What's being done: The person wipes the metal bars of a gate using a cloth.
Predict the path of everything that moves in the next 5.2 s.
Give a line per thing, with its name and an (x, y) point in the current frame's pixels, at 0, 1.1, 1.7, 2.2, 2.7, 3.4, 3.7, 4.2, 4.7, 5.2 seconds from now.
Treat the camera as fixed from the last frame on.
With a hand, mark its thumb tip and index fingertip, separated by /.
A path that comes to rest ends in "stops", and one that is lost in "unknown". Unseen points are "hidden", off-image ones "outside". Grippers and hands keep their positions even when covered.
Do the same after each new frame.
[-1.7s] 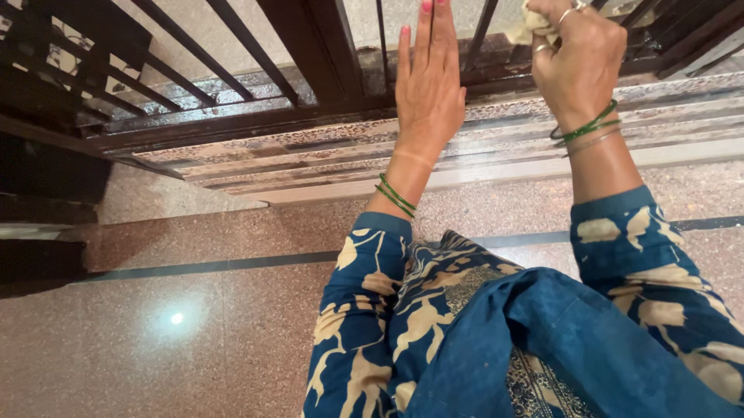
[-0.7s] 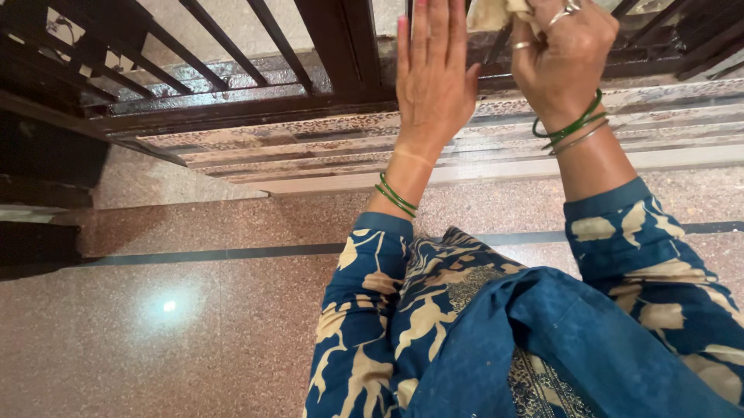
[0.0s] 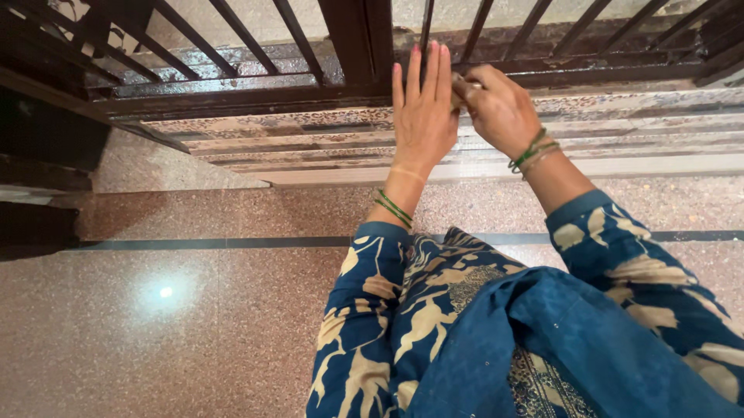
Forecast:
beige cleaning cloth: (460, 93) (515, 72) (554, 62) (603, 52) (663, 47) (636, 74) (640, 71) (593, 69) (579, 67) (548, 73)
left hand: (453, 112)/(442, 48) (477, 120)/(476, 53) (450, 135)/(467, 58) (450, 140)/(464, 57) (449, 138)/(462, 62) (443, 136)/(457, 65) (443, 139)/(457, 65) (453, 144)/(460, 61) (450, 134)/(466, 59) (477, 129)/(473, 68)
right hand: (468, 96)/(457, 85) (518, 83)/(509, 62) (551, 72)/(551, 45) (594, 69)/(602, 36) (651, 66)/(673, 24) (661, 78)/(662, 70) (655, 82)/(650, 74) (601, 95)/(601, 73) (590, 89)/(582, 70) (565, 87)/(551, 70)

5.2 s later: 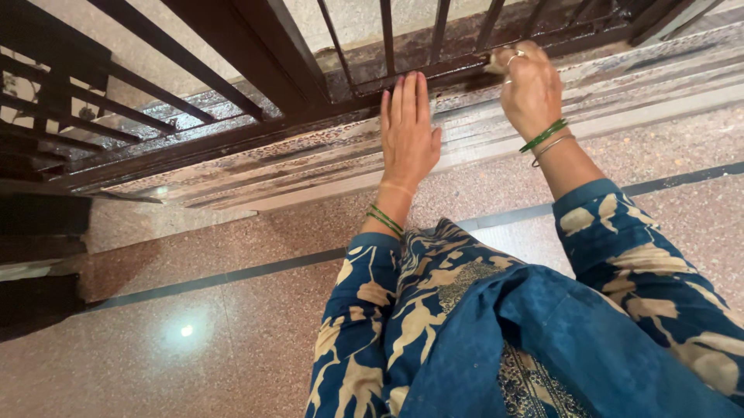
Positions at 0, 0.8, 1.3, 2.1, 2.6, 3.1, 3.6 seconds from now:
beige cleaning cloth: (496, 63) (451, 83) (422, 94) (438, 82) (460, 63) (496, 59) (538, 47)
left hand: (440, 129)/(419, 73) (422, 150)/(413, 82) (419, 152)/(409, 85) (410, 123)/(397, 65) (405, 133)/(390, 68) (405, 136)/(387, 71) (406, 141)/(383, 74)
right hand: (516, 73)/(499, 60) (469, 94)/(446, 77) (440, 99)/(414, 79) (448, 88)/(432, 83) (477, 82)/(459, 69) (512, 75)/(496, 54) (551, 60)/(538, 49)

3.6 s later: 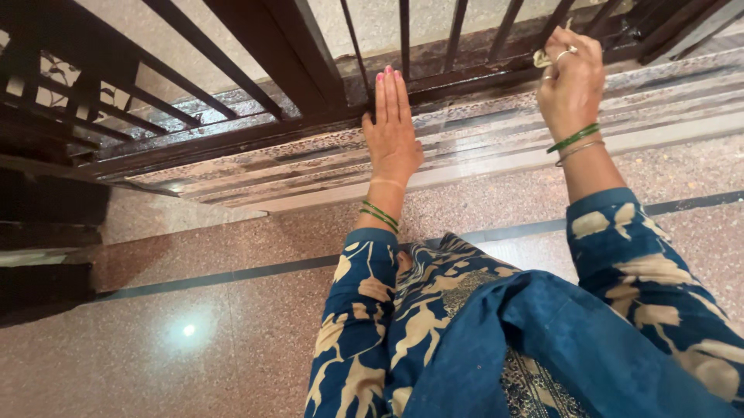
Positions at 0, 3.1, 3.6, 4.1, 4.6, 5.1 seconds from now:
beige cleaning cloth: (545, 55) outside (465, 24) (444, 49) (428, 67) (471, 64)
right hand: (558, 67)/(546, 56) outside (480, 29)/(472, 11) unknown

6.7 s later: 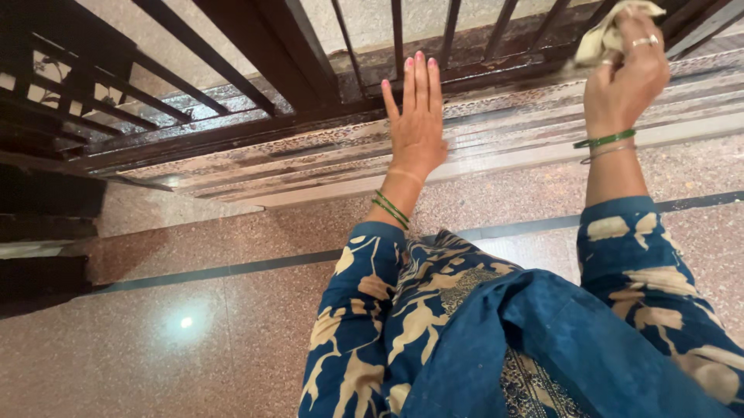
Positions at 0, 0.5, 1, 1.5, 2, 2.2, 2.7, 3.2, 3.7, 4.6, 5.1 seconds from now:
beige cleaning cloth: (604, 35) (625, 40) (602, 53) (560, 62) (516, 82) (475, 100) (433, 102) (457, 18) (533, 3) (572, 12) outside
left hand: (433, 130)/(429, 59) (422, 123)/(431, 61) (418, 126)/(423, 62) (419, 124)/(423, 63) (429, 130)/(428, 66) (447, 134)/(436, 81) (427, 137)/(415, 79) (440, 124)/(427, 75) (414, 97)/(426, 40) (488, 82)/(470, 11) (469, 75)/(427, 12)
right hand: (614, 49)/(605, 29) (651, 53)/(646, 24) (606, 63)/(605, 53) (571, 71)/(560, 55) (529, 78)/(516, 66) (493, 96)/(475, 81) (446, 104)/(429, 87) (491, 42)/(471, 16) outside outside/(605, 7) outside

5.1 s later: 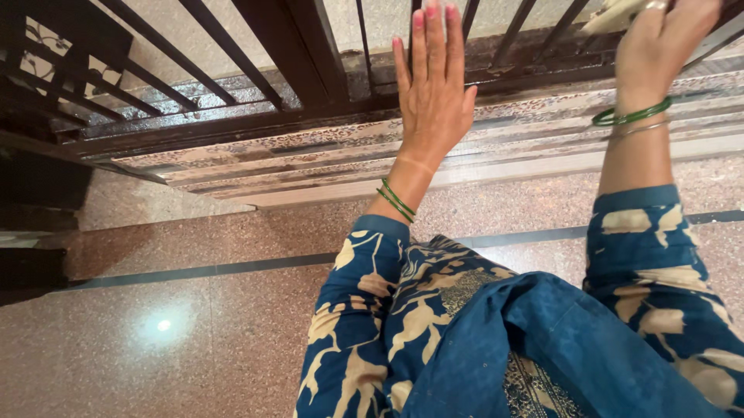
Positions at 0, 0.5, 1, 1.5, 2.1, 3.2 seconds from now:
beige cleaning cloth: (614, 15) (650, 22) (598, 72) (596, 55) (567, 64) (516, 68)
left hand: (480, 81)/(449, 15) (489, 88)/(487, 15) (454, 104)/(488, 43) (462, 154)/(471, 79) (441, 137)/(445, 72) (448, 125)/(457, 66)
right hand: outside (723, 2)/outside (632, 59)/(623, 57) (585, 73)/(580, 61) (566, 83)/(561, 66) (511, 78)/(507, 71)

